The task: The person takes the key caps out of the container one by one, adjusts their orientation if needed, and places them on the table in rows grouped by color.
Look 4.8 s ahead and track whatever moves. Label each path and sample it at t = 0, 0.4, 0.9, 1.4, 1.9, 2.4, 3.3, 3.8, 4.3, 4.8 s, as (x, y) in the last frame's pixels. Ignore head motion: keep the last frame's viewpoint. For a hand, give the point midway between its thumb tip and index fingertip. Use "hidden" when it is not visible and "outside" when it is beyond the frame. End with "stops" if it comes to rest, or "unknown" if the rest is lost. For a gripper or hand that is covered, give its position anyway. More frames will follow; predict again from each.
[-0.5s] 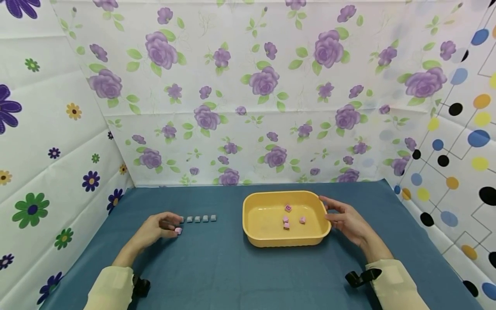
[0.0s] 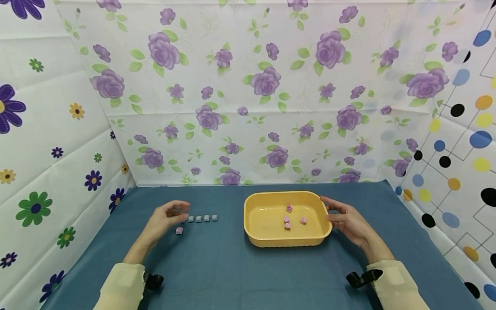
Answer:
left hand: (188, 208) (198, 197) (213, 194) (230, 189) (243, 188) (252, 192) (263, 196) (266, 197) (273, 196) (281, 197)

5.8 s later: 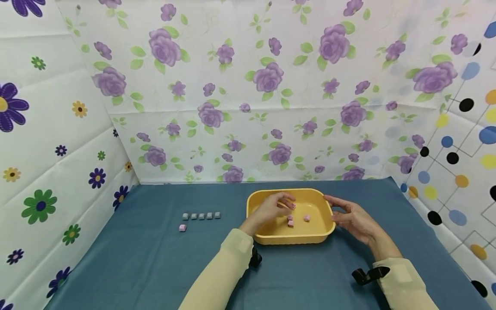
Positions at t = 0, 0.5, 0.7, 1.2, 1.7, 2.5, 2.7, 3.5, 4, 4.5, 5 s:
pink key cap: (290, 218) (290, 218) (290, 218) (289, 217) (290, 210) (289, 207) (289, 207) (291, 204) (288, 199) (288, 194) (274, 191)
left hand: (289, 204) (289, 211) (290, 213) (290, 214) (290, 208) (290, 204) (290, 204) (290, 203) (288, 197) (288, 194) (275, 190)

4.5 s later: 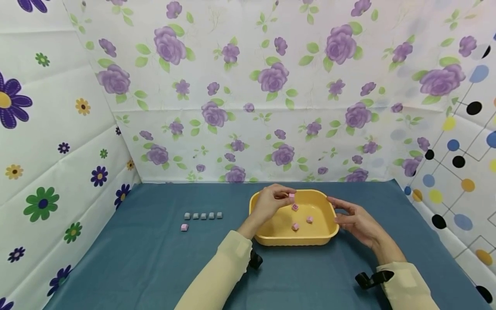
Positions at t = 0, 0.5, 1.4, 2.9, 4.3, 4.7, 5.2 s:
pink key cap: (291, 195) (278, 192) (249, 195) (212, 205) (194, 221) stops
left hand: (291, 195) (278, 191) (249, 193) (214, 203) (196, 218) stops

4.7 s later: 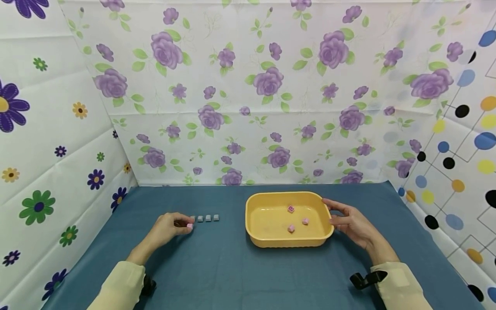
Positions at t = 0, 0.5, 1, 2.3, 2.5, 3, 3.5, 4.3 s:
left hand: (192, 223) (192, 222) (191, 225) (207, 205) (216, 203) (227, 198) (243, 191) (257, 188)

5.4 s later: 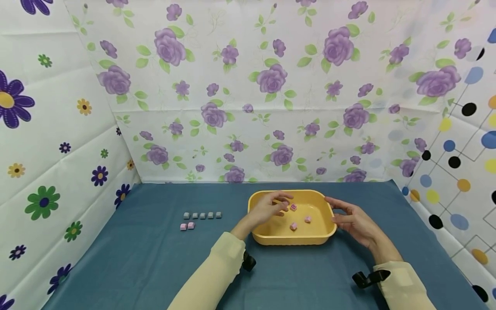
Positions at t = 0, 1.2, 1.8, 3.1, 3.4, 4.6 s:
pink key cap: (294, 226) (294, 226) (295, 221) (293, 206) stops
left hand: (286, 199) (295, 220) (295, 215) (292, 204) stops

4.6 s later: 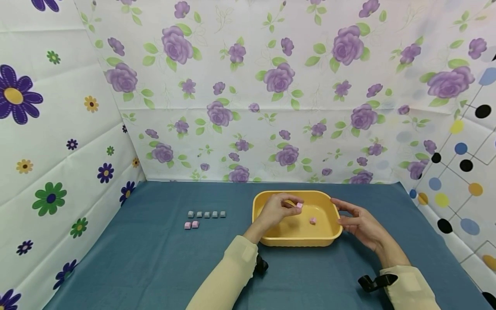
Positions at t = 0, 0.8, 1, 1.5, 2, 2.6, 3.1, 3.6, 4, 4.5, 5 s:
pink key cap: (299, 206) (295, 196) (289, 195) (266, 192) (248, 194) (228, 200) (220, 205) (209, 213) (206, 214) (206, 217) (205, 220)
left hand: (298, 205) (294, 196) (288, 195) (267, 191) (249, 192) (229, 198) (220, 204) (210, 210) (207, 211) (208, 214) (207, 217)

